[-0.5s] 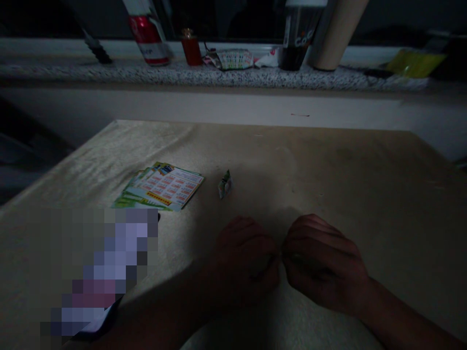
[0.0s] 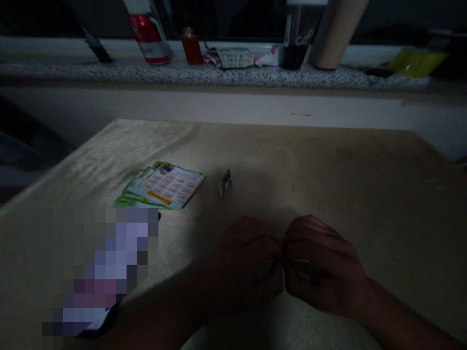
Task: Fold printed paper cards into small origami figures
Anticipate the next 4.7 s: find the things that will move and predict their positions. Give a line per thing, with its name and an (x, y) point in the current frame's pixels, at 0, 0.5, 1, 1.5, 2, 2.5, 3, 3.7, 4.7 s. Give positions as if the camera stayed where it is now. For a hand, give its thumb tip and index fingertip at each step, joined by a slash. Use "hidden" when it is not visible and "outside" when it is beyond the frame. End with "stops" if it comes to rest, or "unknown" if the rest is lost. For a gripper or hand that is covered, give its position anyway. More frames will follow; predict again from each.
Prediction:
green and white printed paper card: (287, 261) (287, 261) (283, 255) (282, 250) (282, 249) (282, 245) (285, 243) (286, 246) (283, 252)
left hand: (281, 263)/(283, 266) (276, 261)/(280, 266) (273, 257)/(278, 261) (267, 252)/(272, 254) (277, 252)/(280, 257) (273, 246)/(274, 242) (266, 234)/(268, 232) (269, 248)/(270, 226) (265, 242)/(267, 238)
right hand: (285, 262)/(285, 266) (288, 262)/(285, 266) (293, 256)/(289, 259) (302, 251)/(296, 254) (295, 254)/(287, 258) (295, 244)/(293, 248) (281, 261)/(284, 230) (288, 267)/(284, 231) (289, 262)/(280, 236)

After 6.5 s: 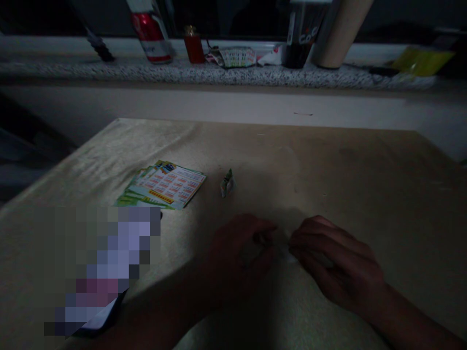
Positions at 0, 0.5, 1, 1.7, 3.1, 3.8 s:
green and white printed paper card: (285, 247) (299, 252) (293, 238) (281, 244) (285, 243) (285, 251)
left hand: (272, 251)/(273, 235) (277, 262)/(285, 239) (284, 264)/(279, 239) (272, 252)/(272, 218) (271, 262)/(282, 241) (285, 274)/(293, 252)
right hand: (298, 250)/(291, 246) (302, 227)/(302, 221) (317, 238)/(296, 216) (287, 250)/(289, 217) (293, 240)/(287, 227) (301, 243)/(304, 225)

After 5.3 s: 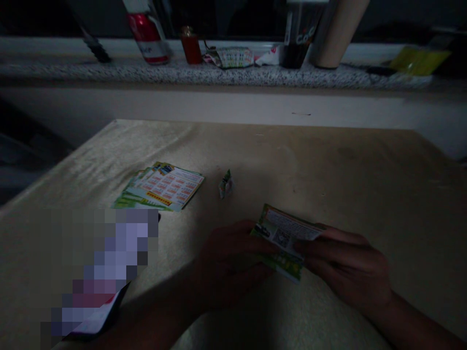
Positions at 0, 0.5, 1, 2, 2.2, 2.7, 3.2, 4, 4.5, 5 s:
green and white printed paper card: (285, 240) (287, 229) (282, 234) (288, 239) (275, 231) (283, 223) (284, 226) (283, 230) (283, 236) (284, 237)
left hand: (275, 271)/(285, 257) (271, 258)/(281, 249) (269, 249)/(275, 247) (265, 241)/(273, 249) (266, 241)/(268, 252) (264, 236)/(260, 256) (265, 236)/(258, 256) (266, 239)/(260, 257) (269, 240)/(267, 257) (271, 242)/(270, 259)
right hand: (303, 254)/(294, 252) (298, 250)/(294, 248) (296, 247)/(309, 232) (290, 246)/(288, 247) (293, 242)/(288, 247) (291, 240)/(290, 252) (289, 239)/(288, 253) (287, 239)/(288, 252) (281, 248)/(281, 252) (281, 242)/(282, 251)

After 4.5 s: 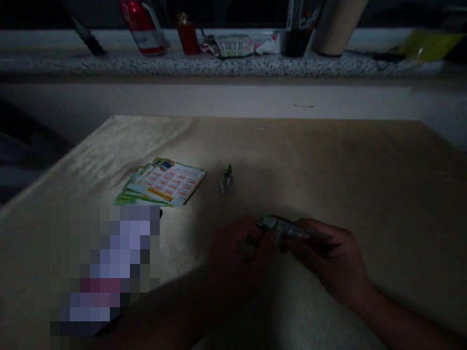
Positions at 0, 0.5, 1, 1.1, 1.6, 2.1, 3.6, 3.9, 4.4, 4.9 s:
green and white printed paper card: (286, 229) (288, 231) (292, 231) (292, 232) (290, 244) (280, 238) (279, 235) (277, 234) (275, 227) (274, 225)
left hand: (273, 234)/(271, 251) (274, 236)/(274, 252) (274, 236)/(271, 252) (274, 237)/(270, 253) (276, 242)/(267, 227) (277, 237)/(275, 246) (280, 241)/(286, 227) (278, 240)/(286, 228) (278, 233)/(283, 225) (277, 231)/(282, 226)
right hand: (285, 241)/(285, 246) (285, 236)/(285, 245) (285, 235)/(286, 245) (285, 236)/(287, 247) (285, 243)/(286, 254) (283, 242)/(285, 245) (294, 238)/(296, 261) (292, 238)/(294, 259) (286, 236)/(292, 256) (282, 237)/(285, 254)

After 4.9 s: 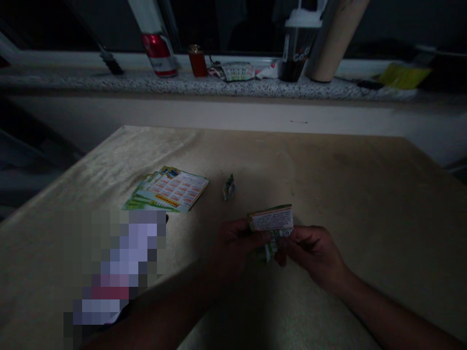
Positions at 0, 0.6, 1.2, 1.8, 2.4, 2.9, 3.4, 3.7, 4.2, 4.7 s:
green and white printed paper card: (271, 229) (271, 227) (272, 228) (272, 228) (270, 228) (274, 238) (269, 236) (270, 242) (275, 255) (271, 239)
left hand: (274, 235)/(279, 230) (273, 233)/(275, 229) (272, 233)/(274, 225) (272, 233)/(274, 224) (270, 231)/(271, 222) (274, 239)/(281, 230) (271, 245)/(279, 235) (272, 250)/(289, 245) (273, 262)/(286, 256) (271, 248)/(279, 237)
right hand: (278, 241)/(281, 257) (274, 245)/(279, 261) (270, 253)/(276, 267) (268, 259)/(276, 273) (266, 263)/(278, 273) (289, 238)/(287, 254) (289, 238)/(287, 250) (289, 244)/(287, 251) (299, 271)/(286, 271) (289, 251)/(286, 253)

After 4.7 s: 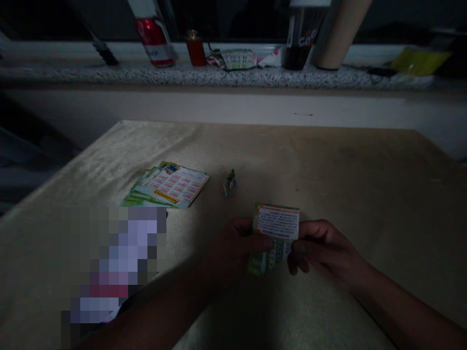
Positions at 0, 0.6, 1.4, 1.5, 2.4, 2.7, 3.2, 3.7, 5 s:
green and white printed paper card: (275, 236) (280, 237) (269, 240) (267, 243) (270, 253) (271, 257) (277, 250) (285, 243) (283, 257)
left hand: (275, 246)/(283, 234) (278, 248)/(289, 238) (268, 243)/(278, 234) (267, 245)/(275, 240) (281, 255)/(277, 258) (277, 247)/(273, 253) (260, 234)/(262, 233) (239, 214)/(244, 210) (276, 246)/(280, 253)
right hand: (295, 249)/(290, 251) (298, 259)/(291, 258) (293, 253)/(289, 251) (291, 256)/(287, 256) (287, 255)/(286, 262) (286, 253)/(284, 258) (292, 249)/(288, 253) (305, 237)/(303, 244) (288, 242)/(279, 245)

